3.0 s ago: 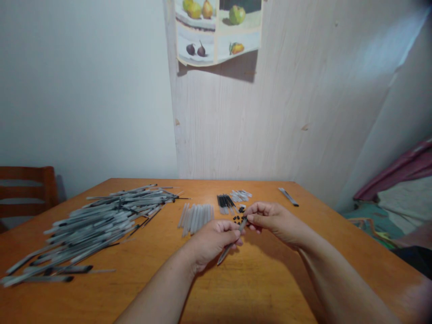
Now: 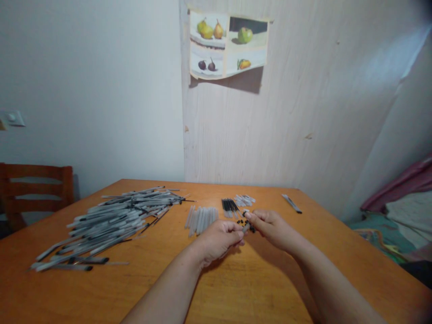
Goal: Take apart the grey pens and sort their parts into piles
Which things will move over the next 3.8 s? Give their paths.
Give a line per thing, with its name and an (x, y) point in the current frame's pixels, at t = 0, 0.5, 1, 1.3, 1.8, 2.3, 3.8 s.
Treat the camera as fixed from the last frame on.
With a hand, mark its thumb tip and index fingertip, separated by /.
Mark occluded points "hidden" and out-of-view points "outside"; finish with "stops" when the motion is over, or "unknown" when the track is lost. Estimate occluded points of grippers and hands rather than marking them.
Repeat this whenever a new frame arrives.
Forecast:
grey pen with black end plug: (236, 238) (236, 236) (241, 225) (245, 223) (243, 233) stops
left hand: (247, 236)/(245, 242) (248, 232)/(246, 237) (248, 227)/(246, 233) (258, 219)/(252, 226) (252, 222)/(254, 225) (258, 226)/(256, 227) (257, 223)/(253, 227)
right hand: (247, 215)/(255, 231) (248, 215)/(254, 227) (251, 209)/(258, 222) (260, 200)/(257, 213) (259, 204)/(250, 210) (256, 206)/(258, 217) (254, 204)/(252, 212)

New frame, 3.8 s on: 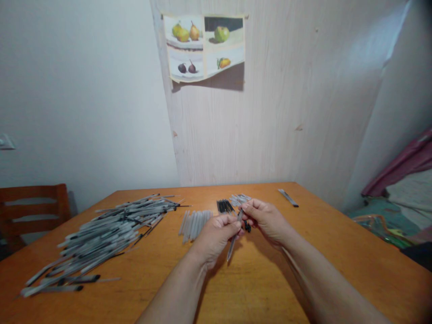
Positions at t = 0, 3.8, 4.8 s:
grey pen with black end plug: (234, 238) (210, 215) (206, 211)
left hand: (246, 225)/(244, 229) (211, 206)/(211, 207) (204, 202)/(202, 204)

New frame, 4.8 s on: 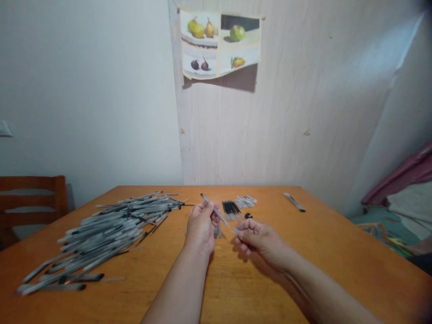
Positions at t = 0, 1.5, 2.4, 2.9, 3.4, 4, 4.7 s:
grey pen with black end plug: (215, 211) (224, 210) (225, 211) (225, 210) (223, 207) (240, 218) (241, 222)
clear pen cap: (237, 232) (243, 223) (244, 222) (243, 222) (235, 223) hidden hidden
left hand: (214, 202)/(211, 204) (222, 203)/(222, 207) (225, 204)/(225, 208) (225, 203)/(225, 207) (227, 203)/(225, 200) (241, 223)/(246, 218) (235, 224)/(244, 219)
right hand: (238, 232)/(239, 233) (242, 223)/(242, 224) (245, 223)/(244, 224) (245, 222)/(243, 224) (241, 224)/(239, 223) (256, 217)/(248, 210) (251, 225)/(252, 232)

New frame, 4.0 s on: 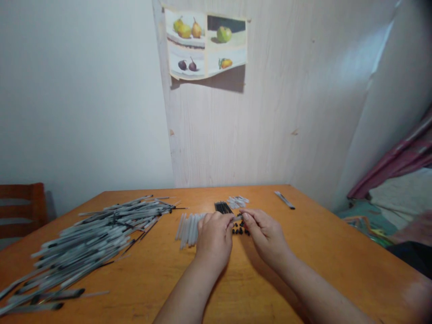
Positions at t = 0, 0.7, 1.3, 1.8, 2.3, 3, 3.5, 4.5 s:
grey pen with black end plug: (231, 220) (233, 223) (242, 201) (277, 190) (284, 199) stops
clear pen cap: hidden hidden (228, 190) (266, 182) (275, 193) stops
left hand: (231, 225)/(237, 220) (226, 226)/(235, 221) (226, 222)/(229, 209) (231, 224)/(233, 214) (232, 226)/(235, 215) stops
right hand: (246, 219)/(238, 212) (242, 226)/(243, 234) (254, 213)/(256, 219) (285, 199)/(285, 205) (290, 206)/(291, 210) (289, 206)/(291, 209) (290, 207)/(291, 210) (300, 203)/(298, 207)

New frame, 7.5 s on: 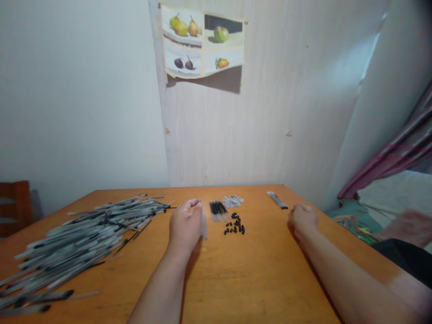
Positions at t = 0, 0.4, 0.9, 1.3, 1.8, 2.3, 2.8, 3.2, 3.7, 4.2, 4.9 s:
translucent empty pen barrel: hidden (205, 226) (205, 226) (205, 226) (205, 226) (205, 226) (207, 227) (210, 226) (210, 225) (213, 213) (216, 211)
left hand: (201, 204)/(202, 202) (190, 201)/(191, 202) (190, 201)/(191, 203) (191, 203)/(192, 203) (192, 202)/(193, 204) (193, 203)/(194, 204) (193, 204)/(195, 205) (194, 203)/(195, 206) (195, 204)/(196, 206) (205, 216)/(210, 202) (216, 218)/(219, 218)

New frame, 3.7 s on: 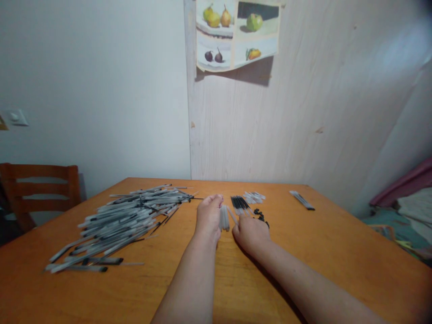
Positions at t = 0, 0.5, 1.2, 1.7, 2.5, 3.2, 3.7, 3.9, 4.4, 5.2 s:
translucent empty pen barrel: (233, 217) (239, 206) (244, 204) (222, 196) (221, 195) (223, 197) (232, 201) (240, 213) (256, 227) (254, 229)
black ink refill: hidden hidden hidden hidden hidden (245, 198) (264, 197) (274, 195) (285, 190) (279, 194)
left hand: (223, 195)/(223, 197) (232, 207)/(236, 194) (244, 210)/(246, 211) (226, 196)/(226, 197) (225, 196)/(226, 195) (228, 197)/(228, 196) (237, 200)/(238, 204) (247, 205)/(246, 210) (267, 221)/(263, 226) (264, 225)/(263, 228)
right hand: (240, 225)/(242, 226) (247, 216)/(249, 220) (261, 199)/(259, 208) (258, 207)/(258, 211) (241, 210)/(242, 210) (247, 203)/(247, 203) (268, 195)/(263, 193) (281, 185)/(276, 187) (296, 180)/(295, 175) (290, 182)/(290, 175)

